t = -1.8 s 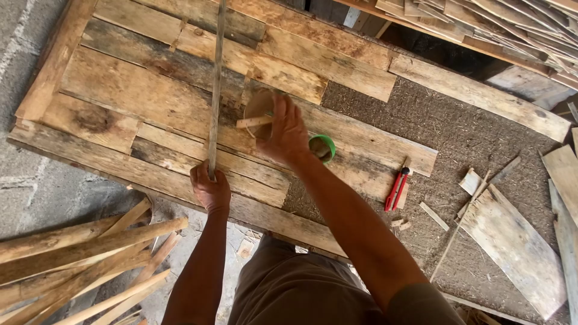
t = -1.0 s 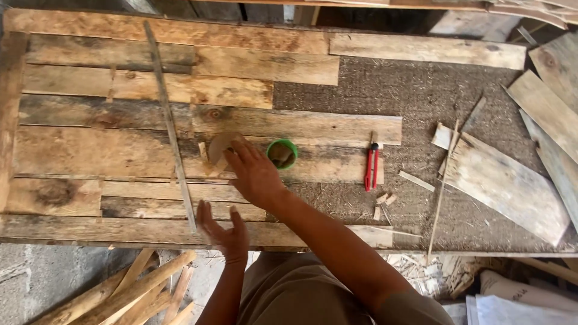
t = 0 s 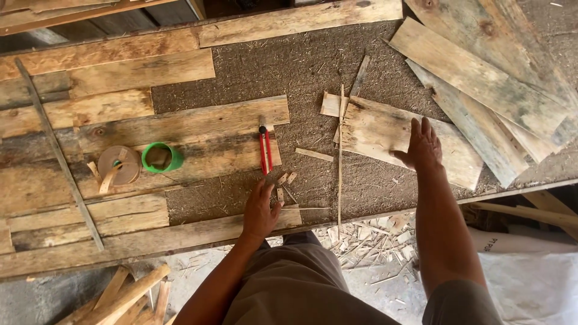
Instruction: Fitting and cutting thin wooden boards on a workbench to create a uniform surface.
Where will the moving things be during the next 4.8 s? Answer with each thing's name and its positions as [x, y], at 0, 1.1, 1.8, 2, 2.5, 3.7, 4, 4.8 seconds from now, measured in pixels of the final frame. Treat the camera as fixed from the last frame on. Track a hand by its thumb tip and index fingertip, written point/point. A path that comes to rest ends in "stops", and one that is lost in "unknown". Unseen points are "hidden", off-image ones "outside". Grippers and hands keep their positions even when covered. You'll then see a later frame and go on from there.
wide thin board with a ragged end: [411, 142] [432, 135] [445, 64] [449, 41] [326, 85] [297, 85] [295, 82] [297, 88]
long thin wood sliver: [340, 161] [398, 182] [405, 191] stops
small pale rectangular wood offcut: [332, 106] [332, 106] [332, 106] [332, 106] [332, 106] [332, 106] [367, 130] [371, 141]
narrow grey wood strip: [353, 94] [353, 94] [353, 94] [353, 94] [353, 94] [353, 94] [344, 150] [352, 129]
left hand: [281, 202]/[270, 183] [288, 201]/[273, 187] [290, 189]/[279, 178] [297, 177]/[287, 163] [248, 140]/[250, 134] [233, 115]/[225, 112] [228, 113]/[226, 113] [229, 118]/[228, 114]
right hand: [390, 156]/[418, 117] [455, 92]/[450, 116] unknown

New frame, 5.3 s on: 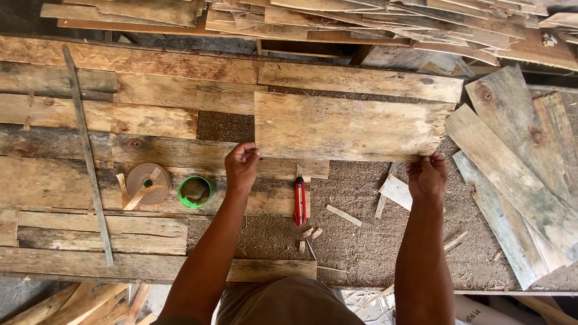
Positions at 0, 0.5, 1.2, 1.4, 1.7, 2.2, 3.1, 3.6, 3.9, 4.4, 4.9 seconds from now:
wide thin board with a ragged end: [350, 127] [339, 131] [349, 126] [350, 107] [347, 91] [344, 86] [344, 85] [344, 86] [341, 84] [341, 86] [358, 90]
left hand: [260, 151]/[258, 145] [247, 146]/[246, 138] [262, 154]/[260, 140] [266, 142]/[265, 127] [266, 130]/[264, 113] [261, 126]/[264, 108] [263, 129]/[264, 108] [263, 132]/[265, 110] [261, 131]/[263, 109] stops
right hand: [427, 156]/[428, 151] [423, 167]/[421, 161] [420, 156]/[421, 151] [421, 139]/[421, 133] [417, 121]/[416, 114] [418, 111]/[417, 107] [416, 112]/[418, 107] [415, 111]/[416, 107] [414, 108]/[416, 106] [411, 113]/[416, 111] [433, 115]/[431, 111]

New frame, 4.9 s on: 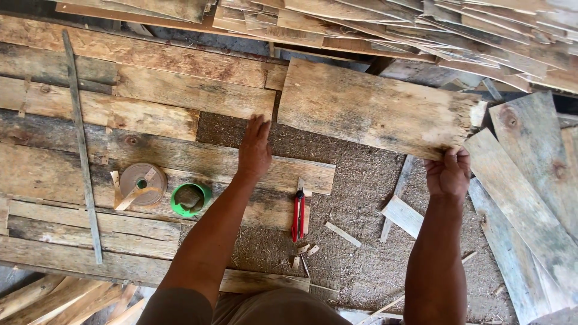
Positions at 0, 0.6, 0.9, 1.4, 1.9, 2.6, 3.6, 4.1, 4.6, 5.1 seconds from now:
wide thin board with a ragged end: [375, 110] [335, 148] [265, 142] [247, 139] [285, 167] [329, 178] [334, 175] [327, 179] [332, 181] [332, 175]
red utility knife: [298, 214] [298, 214] [298, 214] [315, 210] [335, 205] [380, 235] [459, 267] [431, 245] [420, 226] [375, 180]
short pale wood strip: [343, 234] [343, 234] [343, 234] [343, 234] [343, 234] [343, 234] [425, 238] stops
left hand: [264, 139]/[268, 120] [315, 188]/[306, 171] [258, 171]/[234, 149] [227, 154]/[209, 134] [262, 166]/[248, 145] [313, 172]/[299, 150] [318, 168]/[306, 145] [311, 176]/[299, 157] [337, 203]/[339, 176] [330, 203]/[348, 174]
right hand: [452, 148]/[452, 144] [405, 221]/[404, 215] [324, 236]/[325, 235] [294, 223]/[314, 191] [335, 220]/[339, 214] [378, 243]/[387, 229] [428, 261]/[439, 260] [406, 247]/[416, 240] [404, 235]/[405, 223] [375, 198]/[384, 172]

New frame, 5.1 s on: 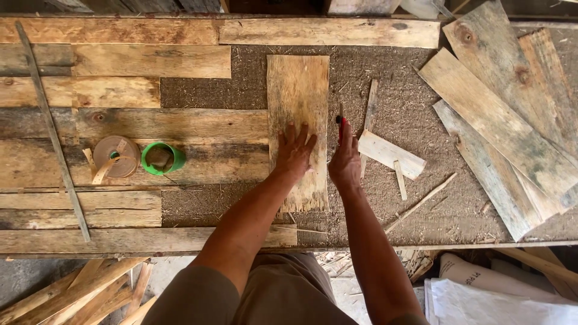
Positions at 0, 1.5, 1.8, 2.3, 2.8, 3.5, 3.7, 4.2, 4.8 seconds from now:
red utility knife: [342, 131] [326, 69] [326, 69] [326, 71] [325, 75] [325, 87] [325, 92] [325, 101] [324, 111]
left hand: [305, 162]/[316, 131] [299, 153]/[318, 130] [298, 152]/[318, 129] [298, 151]/[318, 128] [299, 152]/[318, 128] [298, 150]/[318, 128] [300, 149]/[318, 129] [298, 149]/[317, 130] [298, 155]/[317, 129]
right hand: [345, 149]/[348, 120] [331, 105]/[332, 66] [332, 105]/[333, 67] [330, 106]/[332, 68] [331, 112]/[332, 74] [330, 124]/[333, 85] [325, 130]/[333, 92] [316, 136]/[330, 100] [331, 148]/[330, 113]

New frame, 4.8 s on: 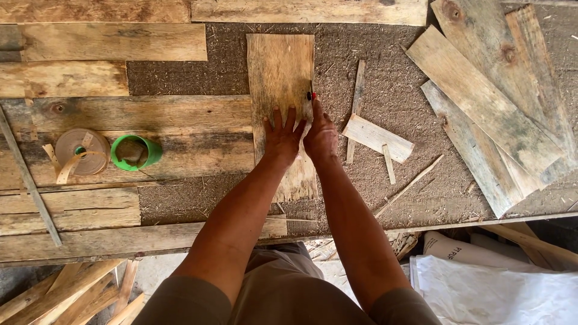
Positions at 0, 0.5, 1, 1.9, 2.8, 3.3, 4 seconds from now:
red utility knife: [313, 97] [313, 108] [313, 120] [315, 142] [318, 162] [332, 186] [346, 142]
long narrow tan wood strip: hidden hidden hidden [313, 83] [313, 83] [313, 83] [362, 87]
left hand: [287, 145]/[306, 117] [282, 141]/[305, 116] [291, 150]/[306, 116] [283, 138]/[311, 110] [281, 142]/[314, 113] [286, 140]/[317, 112] [297, 148]/[303, 129]
right hand: [322, 137]/[319, 100] [322, 146]/[318, 109] [323, 153]/[319, 120] [324, 177]/[319, 142] [328, 195]/[321, 161] [334, 205]/[336, 187] [348, 168]/[353, 139]

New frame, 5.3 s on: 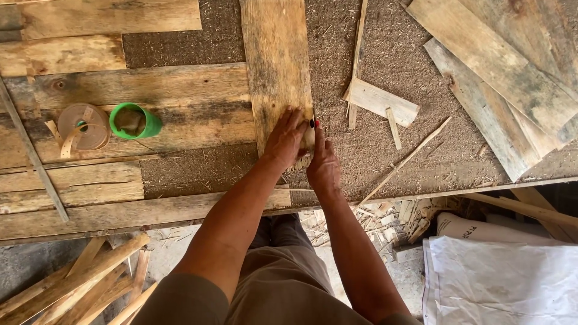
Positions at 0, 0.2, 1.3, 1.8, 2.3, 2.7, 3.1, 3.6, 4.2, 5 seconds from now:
red utility knife: [316, 125] [316, 129] [315, 148] [315, 155] [316, 172] [321, 183] [317, 129] [314, 128] [316, 160] [323, 186]
left hand: [306, 156]/[307, 118] [302, 156]/[306, 118] [302, 146]/[302, 114] [292, 144]/[313, 123] [298, 146]/[314, 121] [301, 147]/[309, 114] [308, 161]/[302, 113] stops
right hand: [324, 161]/[322, 127] [323, 168]/[321, 131] [322, 189]/[321, 151] [322, 196]/[321, 157] [326, 214]/[323, 176] [333, 211]/[327, 184] [327, 160]/[321, 129] [325, 161]/[320, 128] [329, 199]/[322, 162] [334, 216]/[330, 186]

